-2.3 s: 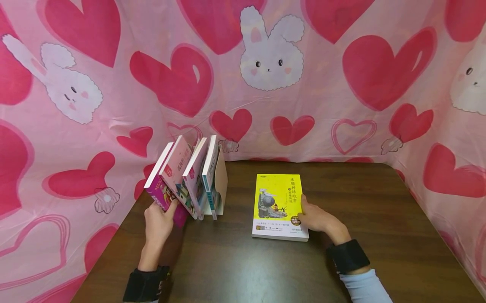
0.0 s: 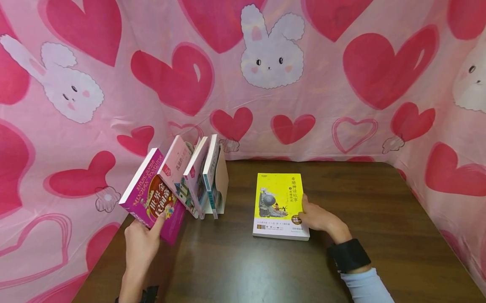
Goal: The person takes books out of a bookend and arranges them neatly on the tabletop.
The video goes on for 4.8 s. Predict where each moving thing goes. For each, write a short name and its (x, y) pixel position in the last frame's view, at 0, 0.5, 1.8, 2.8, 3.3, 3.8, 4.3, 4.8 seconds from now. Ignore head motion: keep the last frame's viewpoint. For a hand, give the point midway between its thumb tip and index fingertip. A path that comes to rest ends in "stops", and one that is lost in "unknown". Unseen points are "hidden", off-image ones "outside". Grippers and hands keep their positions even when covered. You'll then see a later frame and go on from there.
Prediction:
magenta book with brown oval title: (153, 198) (148, 201) (135, 208) (140, 213) (150, 213) (158, 213) (162, 215) (168, 215)
left hand: (156, 215) (152, 219) (138, 229) (141, 234) (151, 235) (158, 235) (162, 237) (168, 234)

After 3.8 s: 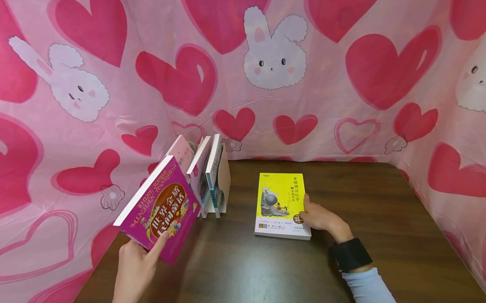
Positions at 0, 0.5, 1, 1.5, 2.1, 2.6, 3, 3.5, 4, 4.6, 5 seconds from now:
magenta book with brown oval title: (162, 211) (166, 213) (171, 212) (179, 211) (189, 210) (197, 209) (204, 207) (213, 205) (219, 202) (221, 200) (222, 198)
left hand: (161, 232) (166, 234) (171, 232) (178, 231) (187, 227) (194, 225) (200, 221) (207, 218) (212, 213) (213, 210) (216, 208)
right hand: (302, 206) (302, 206) (303, 207) (304, 207) (306, 204) (305, 200) (302, 199) (298, 197) (287, 195) (270, 190) (260, 192)

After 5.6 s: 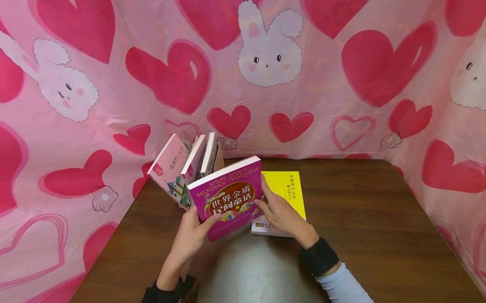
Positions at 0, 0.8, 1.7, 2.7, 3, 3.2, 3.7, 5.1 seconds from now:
magenta book with brown oval title: (228, 199) (231, 197) (238, 193) (246, 190) (249, 190) (250, 189) (254, 190) (265, 192)
left hand: (218, 207) (215, 206) (213, 201) (221, 196) (224, 193) (224, 192) (227, 191) (239, 188)
right hand: (256, 190) (258, 191) (264, 188) (272, 187) (274, 186) (275, 187) (276, 188) (282, 186)

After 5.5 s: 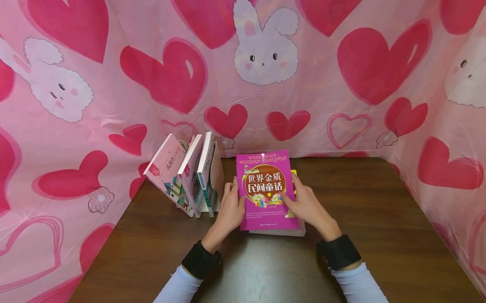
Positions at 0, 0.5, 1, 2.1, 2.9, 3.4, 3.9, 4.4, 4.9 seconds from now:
magenta book with brown oval title: (266, 190) (270, 190) (274, 192) (277, 196) stops
left hand: (240, 186) (246, 185) (252, 187) (259, 194) stops
right hand: (283, 186) (287, 185) (290, 188) (293, 194) (293, 194) (293, 196) (294, 200) (295, 202) (295, 204)

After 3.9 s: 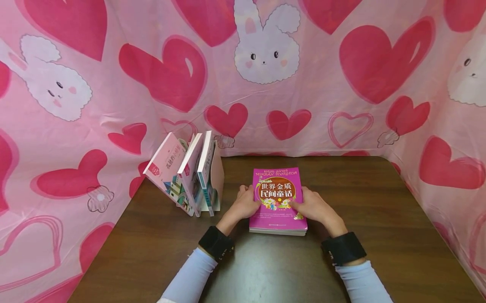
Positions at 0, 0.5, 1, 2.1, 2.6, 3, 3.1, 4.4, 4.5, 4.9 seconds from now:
left hand: (257, 194) (257, 194) (257, 192) (256, 207) (252, 215) (246, 225) (241, 224) (173, 204) (170, 202) (164, 197)

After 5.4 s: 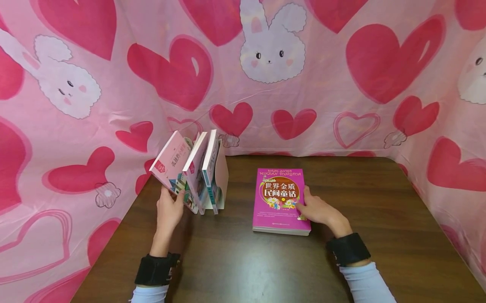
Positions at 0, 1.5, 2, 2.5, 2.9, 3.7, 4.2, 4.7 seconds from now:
light pink book with house illustration: (174, 170) (174, 170) (174, 170) (174, 171) (173, 172) (172, 175) (170, 177) (168, 180)

